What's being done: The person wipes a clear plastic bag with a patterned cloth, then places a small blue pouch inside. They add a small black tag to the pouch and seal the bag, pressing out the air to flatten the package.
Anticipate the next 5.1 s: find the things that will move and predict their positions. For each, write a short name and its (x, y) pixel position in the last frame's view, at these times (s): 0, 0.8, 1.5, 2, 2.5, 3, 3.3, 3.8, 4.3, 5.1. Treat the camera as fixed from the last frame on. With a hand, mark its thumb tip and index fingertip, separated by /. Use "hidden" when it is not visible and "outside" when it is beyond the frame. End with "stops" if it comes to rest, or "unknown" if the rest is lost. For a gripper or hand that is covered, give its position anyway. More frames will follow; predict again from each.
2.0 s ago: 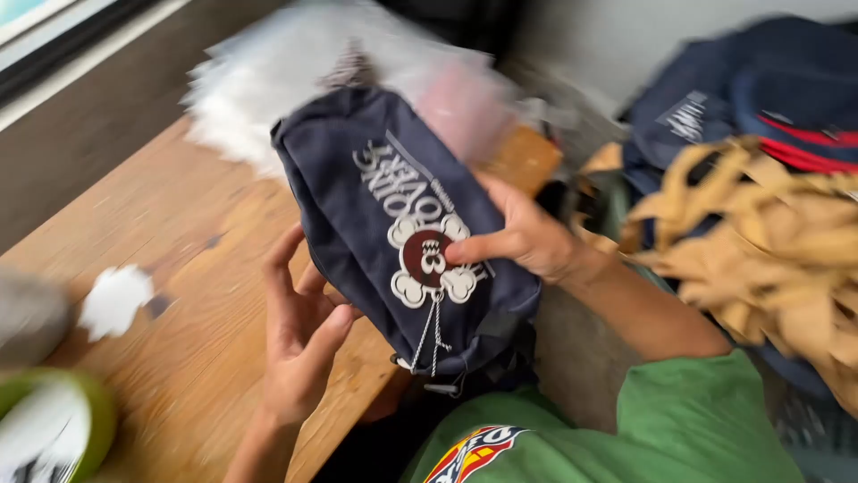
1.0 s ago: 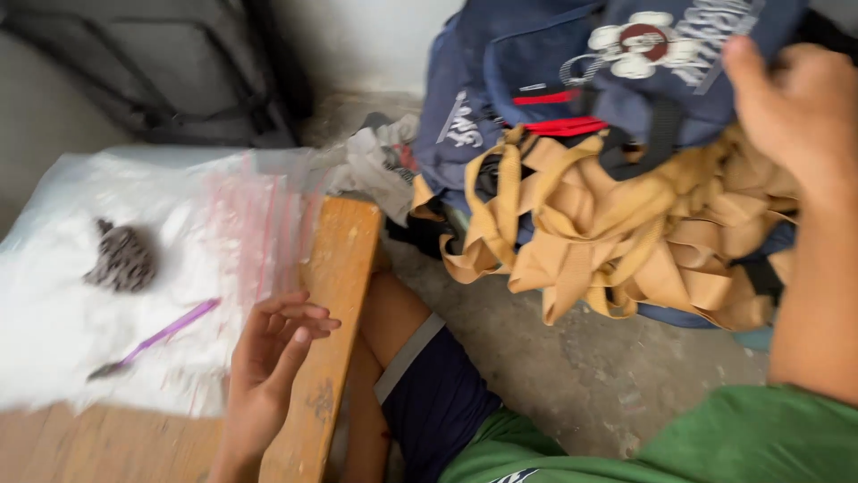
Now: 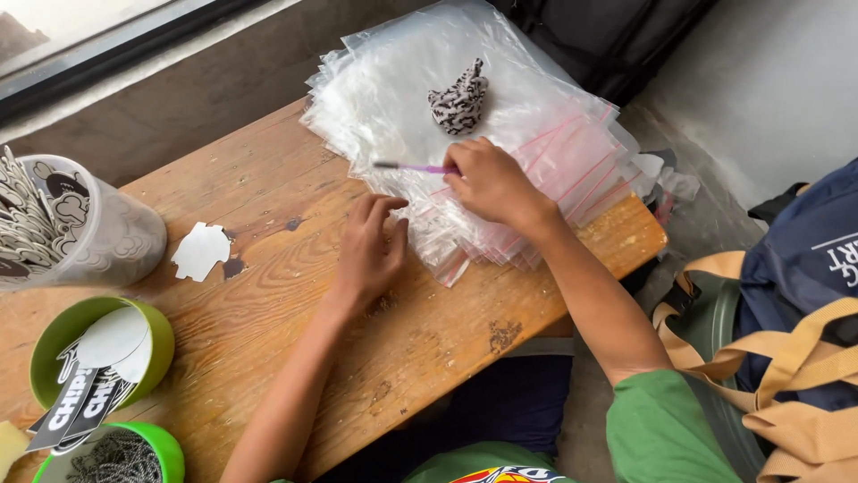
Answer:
purple toothbrush: (429, 169) (410, 155) (281, 154) (289, 159) stops
black and white patterned cloth: (459, 102) (459, 102) (459, 102) (459, 102) (459, 102) (459, 102) (459, 102) (459, 102) (449, 122) (364, 307)
clear plastic zip bag: hidden hidden hidden hidden hidden (420, 197) (410, 191) (368, 184) (343, 235) (336, 274)
left hand: (406, 222)/(410, 206) (400, 243)/(408, 236) (352, 238)/(351, 235) (387, 239)/(391, 223) (405, 235)/(410, 218) (444, 181)/(445, 168) (443, 177)/(444, 177) (379, 217)/(392, 219) (323, 330)/(335, 329) (327, 354)/(287, 298)
right hand: (449, 177)/(452, 173) (444, 161)/(439, 156) (305, 170)/(309, 157) (415, 245)/(438, 176) (460, 145)/(463, 152) (475, 134)/(471, 149) (472, 141)/(470, 155) (467, 157)/(471, 164) (414, 150)/(445, 129) (301, 288)/(288, 270)

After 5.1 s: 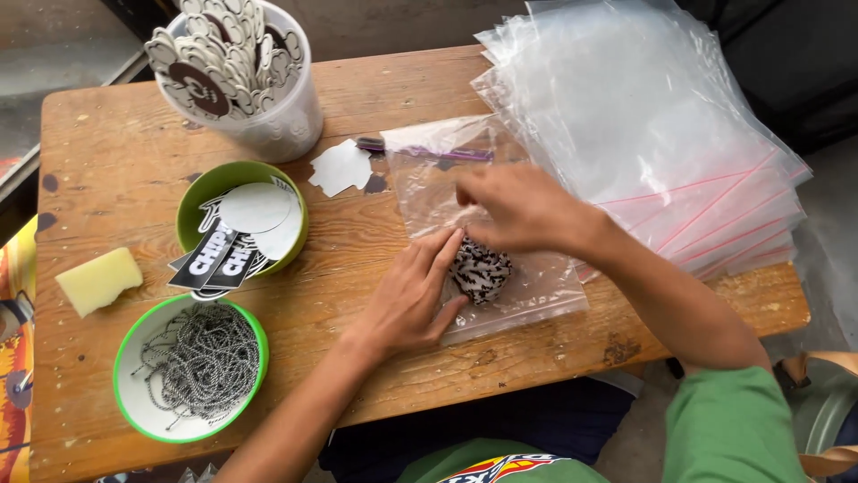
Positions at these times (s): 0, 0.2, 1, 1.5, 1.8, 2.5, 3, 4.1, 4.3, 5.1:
purple toothbrush: (425, 152) (382, 141) (614, 70) (608, 126) stops
black and white patterned cloth: (479, 268) (475, 265) (472, 260) (455, 258) (452, 263) (450, 260) (456, 293) (408, 267) (424, 339) (363, 142)
clear plastic zip bag: (483, 225) (467, 217) (467, 217) (467, 217) (467, 217) (467, 217) (467, 217) (458, 212) (459, 213) (458, 221)
die-cut sticker with white back: (341, 166) (341, 166) (341, 166) (341, 166) (325, 169) (334, 173) (239, 226) stops
left hand: (467, 300)/(462, 231) (458, 298)/(472, 262) (454, 295)/(468, 252) (435, 301)/(453, 261) (434, 307)/(447, 277) (436, 303)/(445, 278) (441, 303)/(440, 293) (383, 284)/(384, 221) (391, 292)/(388, 221) (431, 328)/(408, 235)
right hand: (466, 226)/(455, 204) (376, 151)/(382, 127) (598, 108)/(571, 108) (386, 179)/(381, 151) (338, 183)/(343, 162) (326, 194)/(336, 151) (272, 254)/(243, 238) (418, 301)/(396, 282) (447, 358)/(418, 346) (365, 155)/(364, 145)

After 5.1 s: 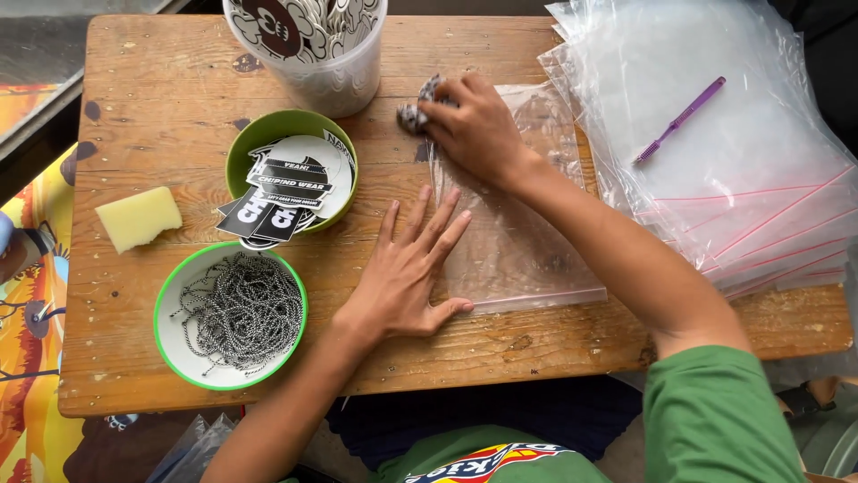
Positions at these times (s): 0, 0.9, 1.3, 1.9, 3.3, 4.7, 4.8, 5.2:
black and white patterned cloth: (422, 107) (480, 114) (449, 215) (483, 199) (592, 277) (454, 261) (450, 241) (426, 86)
clear plastic zip bag: (513, 201) (503, 220) (499, 219) (499, 223) (496, 215) (504, 219) (503, 219) (509, 225)
left hand: (477, 308)/(467, 209) (474, 304)/(463, 228) (479, 307)/(456, 237) (476, 306)/(455, 239) (481, 300)/(463, 238) (448, 294)/(451, 215) (449, 295)/(449, 214) (456, 296)/(447, 212)
right hand: (424, 120)/(424, 110) (485, 130)/(487, 120) (466, 229)/(467, 209) (488, 208)/(487, 181) (586, 289)/(592, 264) (467, 269)/(461, 256) (448, 243)/(452, 234) (425, 98)/(440, 105)

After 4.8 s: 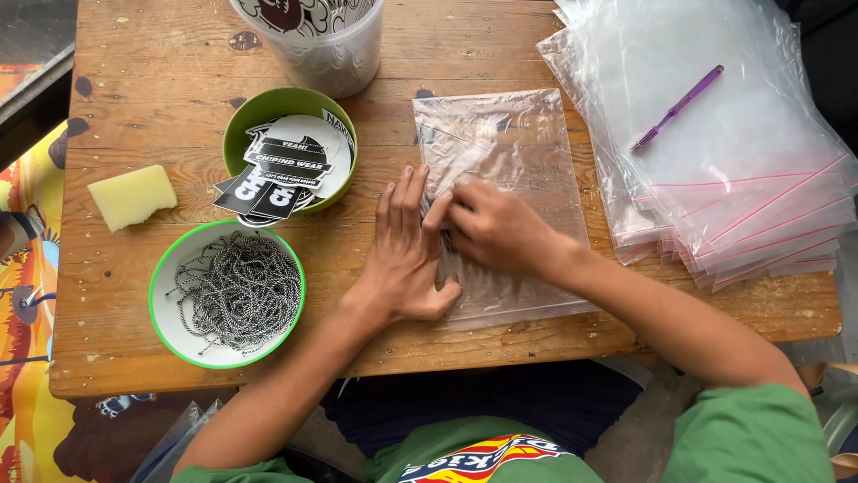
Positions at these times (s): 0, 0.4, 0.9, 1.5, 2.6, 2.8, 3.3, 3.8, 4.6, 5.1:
black and white patterned cloth: (449, 225) (426, 69) (558, 78) (614, 125) (716, 95) (674, 111) (521, 198) (475, 302) (438, 134) (478, 218)
clear plastic zip bag: (503, 204) (510, 211) (517, 210) (532, 216) (530, 204) (521, 212) (527, 210) (520, 199) (516, 211) (511, 202)
left hand: (448, 280)/(449, 196) (455, 280)/(448, 193) (461, 278)/(475, 218) (480, 239)/(484, 239) (488, 198)/(451, 161) (483, 251)/(475, 194) (449, 223)/(456, 191) (441, 237)/(455, 197) (471, 305)/(448, 188) (474, 305)/(443, 190)
right hand: (447, 228)/(451, 219) (425, 82)/(440, 89) (569, 90)/(563, 92) (621, 102)/(620, 97) (745, 72)/(744, 74) (693, 86)/(692, 83) (520, 191)/(518, 171) (486, 321)/(474, 316) (445, 159)/(435, 148) (467, 236)/(459, 208)

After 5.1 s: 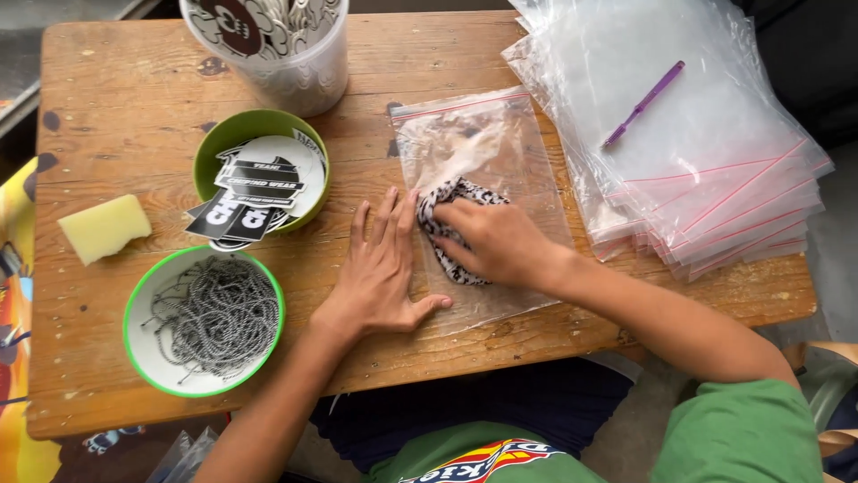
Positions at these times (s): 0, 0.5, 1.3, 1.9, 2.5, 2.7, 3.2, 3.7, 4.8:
black and white patterned cloth: (453, 225) (505, 101) (482, 208) (498, 280) (478, 263) (468, 215) (454, 255) (401, 122) (557, 153)
clear plastic zip bag: (483, 208) (481, 209) (476, 208) (476, 205) (479, 205) (482, 205) (483, 200) (487, 212) (473, 224)
left hand: (454, 312)/(414, 200) (453, 311)/(424, 213) (453, 311)/(425, 213) (455, 310)/(426, 212) (456, 303)/(428, 214) (438, 259)/(428, 214) (441, 306)/(428, 198) (445, 307)/(429, 205) (456, 241)/(451, 238)
right hand: (444, 244)/(434, 217) (505, 116)/(506, 108) (475, 220)/(464, 200) (491, 294)/(483, 277) (474, 278)/(463, 269) (453, 254)/(443, 245) (445, 287)/(444, 278) (401, 143)/(404, 140) (568, 122)/(565, 129)

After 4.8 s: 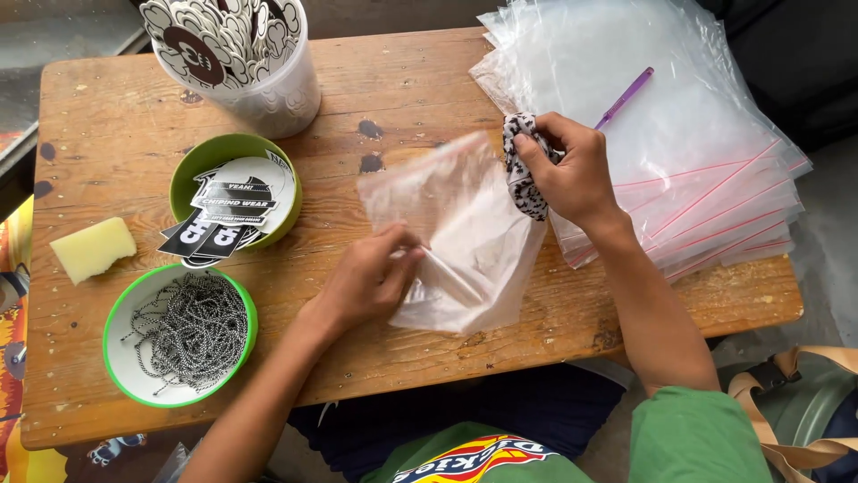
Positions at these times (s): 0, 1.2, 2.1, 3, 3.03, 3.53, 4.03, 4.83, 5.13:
navy blue pouch with skull tag: hidden hidden hidden hidden hidden outside outside outside (795, 317)
black and white patterned cloth: (527, 164) (652, 151) (668, 152) (668, 152) (668, 152) (668, 152) (668, 152) (668, 152) hidden
clear plastic zip bag: (453, 235) (455, 192) (437, 154) (430, 170) stops
left hand: (421, 254)/(417, 251) (457, 276)/(448, 247) (405, 252)/(409, 234) (544, 314)/(531, 285) (568, 320)/(557, 294) outside outside outside (692, 280)/(684, 215)
right hand: (524, 135)/(523, 142) (667, 107)/(699, 103) (490, 216)/(486, 207) (614, 309)/(617, 281) (644, 324)/(645, 298) outside outside outside (801, 465)/outside

